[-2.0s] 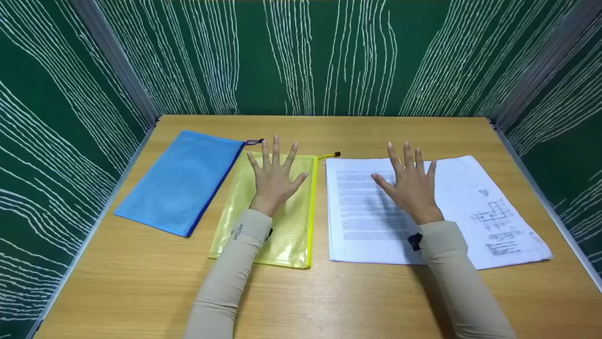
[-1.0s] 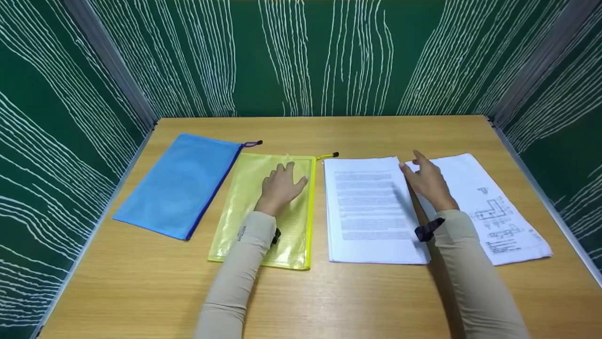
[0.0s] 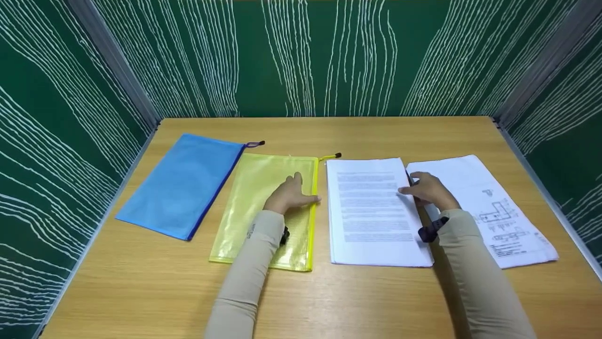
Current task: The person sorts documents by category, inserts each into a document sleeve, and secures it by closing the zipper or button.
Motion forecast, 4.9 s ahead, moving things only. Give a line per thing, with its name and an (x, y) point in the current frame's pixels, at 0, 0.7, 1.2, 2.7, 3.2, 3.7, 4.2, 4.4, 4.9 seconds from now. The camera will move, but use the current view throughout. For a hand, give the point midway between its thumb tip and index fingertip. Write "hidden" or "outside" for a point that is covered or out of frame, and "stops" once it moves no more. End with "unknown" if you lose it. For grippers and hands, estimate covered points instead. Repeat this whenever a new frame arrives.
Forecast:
stack of printed text pages: (375, 211) (375, 212) (373, 212) (370, 206) (370, 206) (367, 207) (363, 208) (362, 208) (359, 211)
right hand: (417, 181) (415, 192) (415, 190) (418, 189) (416, 190) (413, 190) (408, 193) stops

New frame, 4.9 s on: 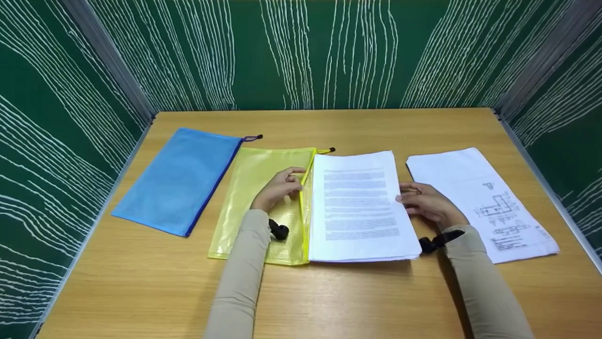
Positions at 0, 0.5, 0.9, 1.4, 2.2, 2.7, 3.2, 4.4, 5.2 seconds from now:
stack of printed text pages: (358, 205) (354, 202) (351, 204) (343, 204) (335, 204) (333, 203) (328, 202) (322, 203) (316, 202)
right hand: (408, 190) (406, 185) (404, 187) (394, 188) (385, 186) (386, 186) (380, 186) (369, 185) (362, 186)

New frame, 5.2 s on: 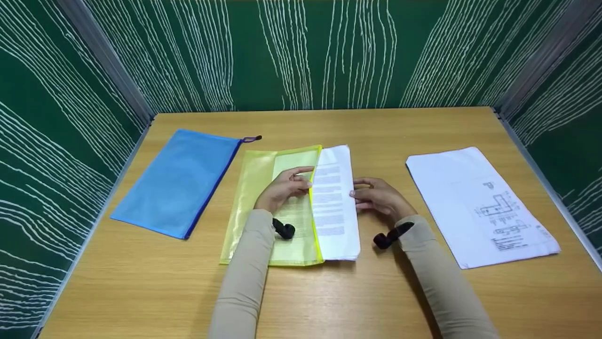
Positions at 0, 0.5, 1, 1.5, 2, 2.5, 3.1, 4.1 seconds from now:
stack of printed text pages: (316, 203) (312, 204) (307, 204) (304, 203) (299, 204) (296, 204) (292, 205) (287, 204)
right hand: (362, 187) (358, 188) (354, 190) (352, 189) (347, 190) (344, 190) (340, 189) (333, 189)

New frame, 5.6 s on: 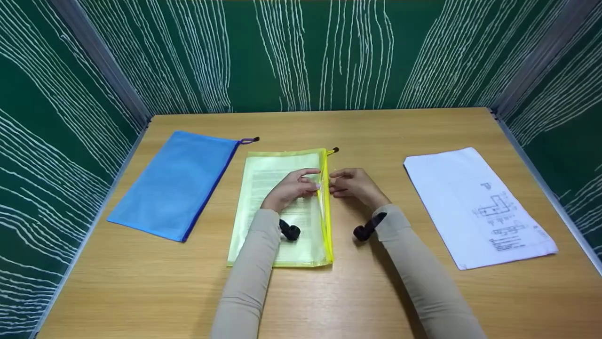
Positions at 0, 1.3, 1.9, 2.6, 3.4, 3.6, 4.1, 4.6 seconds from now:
left hand: (333, 177) (332, 164) stops
right hand: (343, 178) (351, 150) (347, 154) (358, 157) (358, 161) (358, 162) stops

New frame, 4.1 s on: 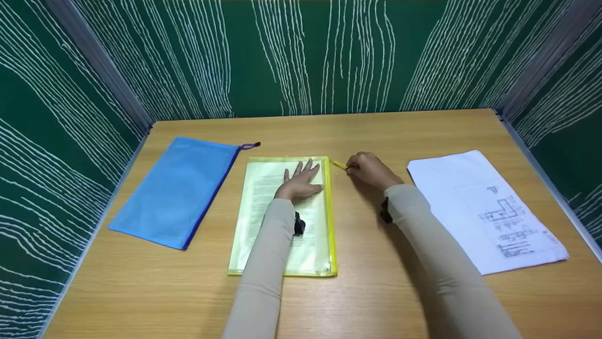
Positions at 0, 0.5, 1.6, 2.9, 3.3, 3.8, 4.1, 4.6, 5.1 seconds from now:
right hand: (360, 168) (358, 169) (358, 173) (361, 178) (361, 181) (361, 183) (363, 185) (363, 188) (364, 192)

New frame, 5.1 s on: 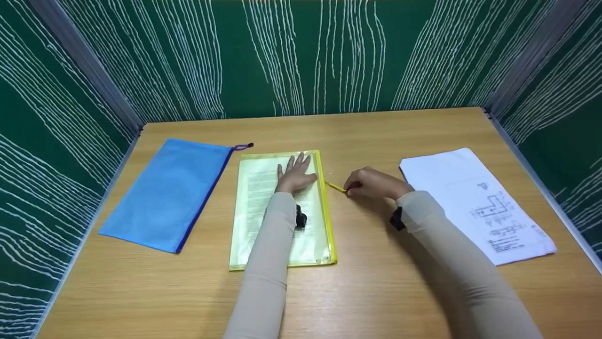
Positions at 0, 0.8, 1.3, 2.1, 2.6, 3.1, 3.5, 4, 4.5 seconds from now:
right hand: (358, 191) (358, 195) (361, 199) (363, 206) (366, 217) (368, 225) (370, 230) (374, 236) (376, 244)

